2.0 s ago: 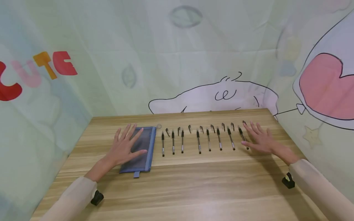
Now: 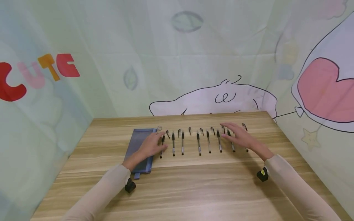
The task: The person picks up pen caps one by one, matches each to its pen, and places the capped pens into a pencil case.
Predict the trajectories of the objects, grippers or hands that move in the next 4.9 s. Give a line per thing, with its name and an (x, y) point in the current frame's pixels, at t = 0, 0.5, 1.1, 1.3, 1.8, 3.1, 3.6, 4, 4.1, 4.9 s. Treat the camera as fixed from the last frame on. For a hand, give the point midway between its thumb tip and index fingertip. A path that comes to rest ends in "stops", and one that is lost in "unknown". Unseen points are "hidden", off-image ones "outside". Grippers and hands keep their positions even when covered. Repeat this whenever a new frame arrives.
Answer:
clear pen cap with black clip: (168, 134) (168, 134) (168, 134) (168, 134) (168, 134) (168, 134) (168, 134) (169, 133) (170, 132) (170, 126)
right hand: (214, 129) (214, 130) (210, 131) (207, 131) (197, 129) (166, 130) (163, 131) (164, 133) (165, 133) (164, 125)

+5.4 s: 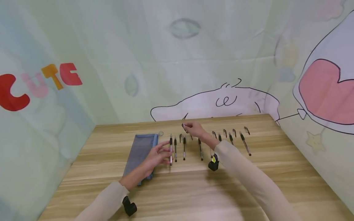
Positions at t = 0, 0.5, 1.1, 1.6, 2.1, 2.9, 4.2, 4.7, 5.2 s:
black gel pen: (171, 151) (180, 150) (184, 152) (185, 153) (186, 153) (188, 153) (181, 149) (183, 149) (178, 150)
clear pen cap with black clip: (184, 128) (191, 130) (190, 131) (189, 131) (187, 131) (189, 136) (184, 132) (185, 132) (179, 135)
left hand: (165, 146) (174, 147) (177, 148) (179, 149) (179, 149) (183, 149) (176, 147) (178, 148) (173, 149)
right hand: (177, 126) (184, 127) (184, 128) (182, 129) (180, 130) (182, 135) (178, 133) (178, 133) (180, 135)

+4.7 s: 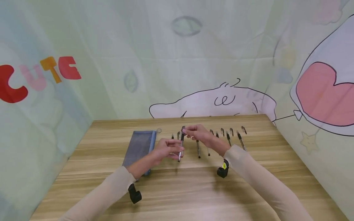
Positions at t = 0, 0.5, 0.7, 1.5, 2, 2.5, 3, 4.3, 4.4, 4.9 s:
black gel pen: (181, 147) (173, 145) (170, 143) (161, 146) stops
clear pen cap with black clip: (183, 130) (177, 132) (173, 132) (163, 137) stops
black gel pen: (173, 138) (173, 138) (173, 138) (173, 138) (173, 138) (173, 138) (171, 146) (171, 147) stops
left hand: (176, 145) (171, 147) (168, 146) (159, 145) (159, 147) (161, 144) (167, 144) (167, 143) (167, 144) (166, 146)
right hand: (176, 130) (178, 132) (181, 133) (189, 135) (191, 137) (193, 138) stops

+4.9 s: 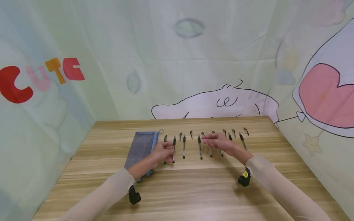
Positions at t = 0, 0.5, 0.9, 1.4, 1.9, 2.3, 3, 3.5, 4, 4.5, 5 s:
black gel pen: (174, 149) (173, 151) (172, 150) (172, 151) (173, 152) (173, 153) (174, 154) (174, 152) (175, 152) (178, 151) (181, 152)
clear pen cap with black clip: (180, 136) (180, 136) (180, 136) (180, 136) (180, 136) (181, 137) (180, 136) (179, 134) (184, 129) (189, 130) (192, 132)
left hand: (168, 147) (167, 148) (167, 148) (167, 148) (167, 150) (168, 151) (168, 152) (169, 150) (170, 150) (173, 149) (175, 149)
right hand: (197, 139) (192, 137) (185, 134) (179, 131) (177, 131) (175, 133) (174, 135) (173, 132) (177, 128) (182, 130) (184, 130)

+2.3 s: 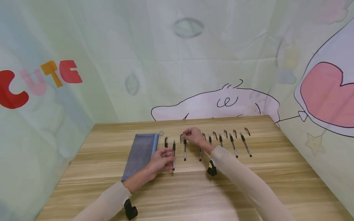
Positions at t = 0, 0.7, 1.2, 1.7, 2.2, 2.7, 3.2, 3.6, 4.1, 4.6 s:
black gel pen: (174, 155) (175, 156) (175, 155) (176, 154) (179, 153) (182, 154) (183, 154) (185, 153) stops
clear pen cap with black clip: (181, 138) (181, 137) (179, 135) (185, 130) (190, 132) (193, 133) (192, 132) (191, 132) stops
left hand: (169, 153) (169, 154) (169, 153) (170, 152) (173, 151) (176, 151) (178, 151) (180, 150) stops
right hand: (176, 135) (174, 136) (174, 134) (178, 129) (183, 131) (184, 132) (184, 130) (184, 129) (182, 130) (182, 132)

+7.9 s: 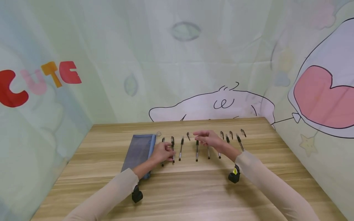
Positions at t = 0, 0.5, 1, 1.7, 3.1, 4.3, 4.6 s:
left hand: (167, 148) (166, 149) (172, 146) (177, 147) (172, 151) (175, 152) (175, 152)
right hand: (188, 136) (190, 137) (193, 137) (194, 138) (191, 133) (181, 135) (180, 136)

